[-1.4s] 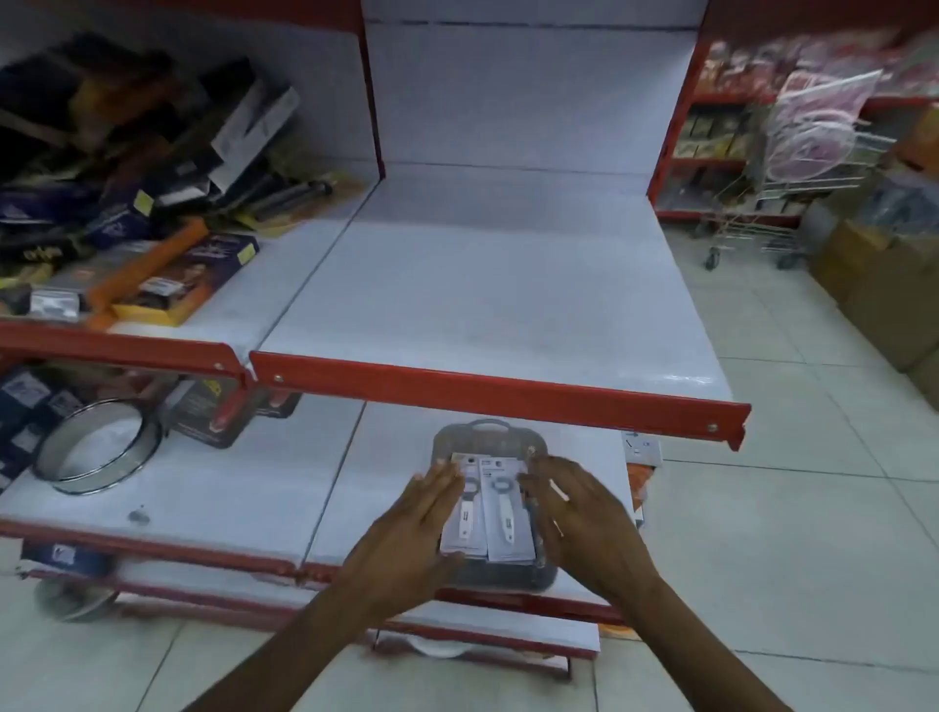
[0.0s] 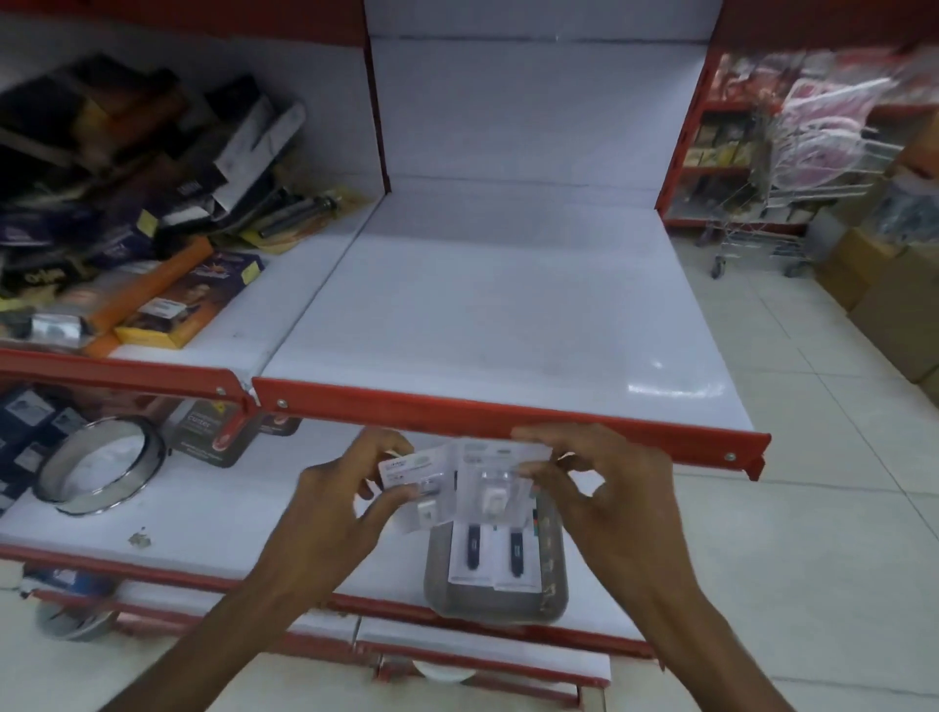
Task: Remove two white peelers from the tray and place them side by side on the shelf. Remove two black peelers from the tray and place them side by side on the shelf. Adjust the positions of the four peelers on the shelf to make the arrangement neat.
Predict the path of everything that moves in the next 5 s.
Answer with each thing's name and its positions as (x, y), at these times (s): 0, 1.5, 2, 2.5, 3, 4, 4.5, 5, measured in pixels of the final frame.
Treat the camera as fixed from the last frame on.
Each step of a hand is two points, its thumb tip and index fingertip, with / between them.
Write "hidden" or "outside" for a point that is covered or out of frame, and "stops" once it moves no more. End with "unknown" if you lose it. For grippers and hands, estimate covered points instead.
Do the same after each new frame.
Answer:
white peeler in blister pack: (421, 489) (451, 348) stops
white peeler in blister pack: (494, 484) (525, 358) stops
black peeler in blister pack: (474, 545) (474, 545) (478, 537) (474, 543) (460, 500) (595, 348) (601, 348) (603, 367)
black peeler in blister pack: (516, 549) (516, 549) (511, 536) (518, 535) (524, 499) (657, 352) (676, 353) (691, 378)
left hand: (420, 490)/(413, 460) (465, 532)/(473, 494) (479, 585)/(495, 477) (469, 544)/(480, 455) (432, 523)/(459, 487) (585, 298)/(582, 277) (602, 380)/(585, 309) (601, 397)/(595, 327)
right hand: (529, 464)/(517, 436) (540, 518)/(528, 490) (498, 558)/(494, 465) (516, 486)/(509, 476) (546, 484)/(516, 465) (668, 301)/(641, 281) (655, 373)/(651, 318) (670, 406)/(654, 347)

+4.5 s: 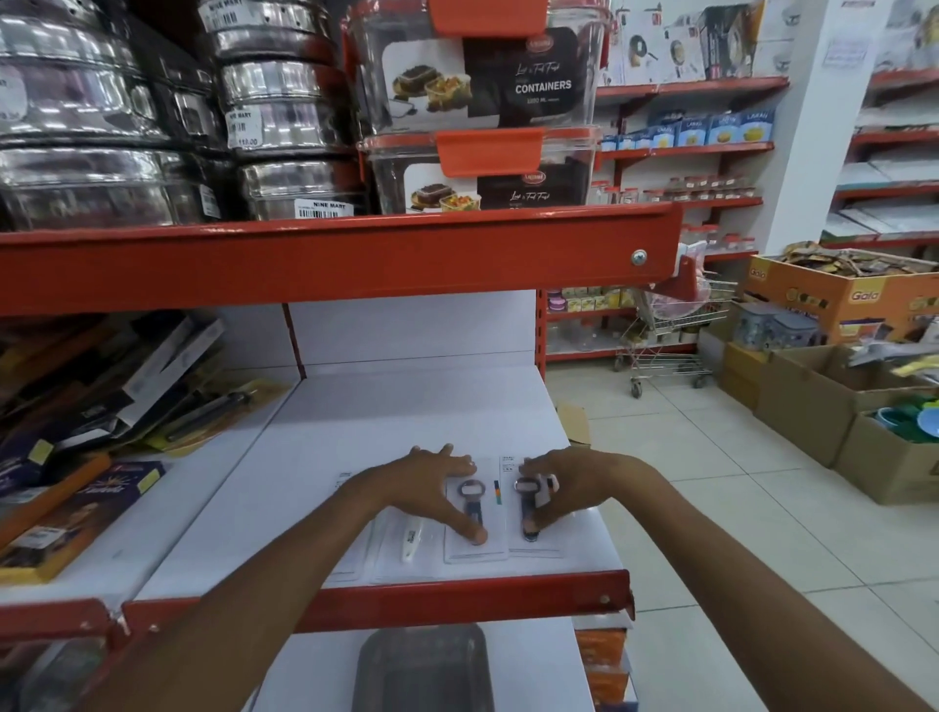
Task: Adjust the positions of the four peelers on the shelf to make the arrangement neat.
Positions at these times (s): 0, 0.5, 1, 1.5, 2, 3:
black peeler in blister pack: (474, 509) (476, 527) (480, 532) stops
black peeler in blister pack: (530, 506) (541, 527) stops
left hand: (482, 540)/(472, 467) (483, 558)/(479, 484) (487, 567)/(482, 488) (419, 557)/(428, 485) (420, 561)/(430, 488) (361, 568)/(380, 496)
right hand: (526, 525)/(524, 470) (539, 557)/(528, 497) (538, 555)/(527, 500) (502, 556)/(488, 499) stops

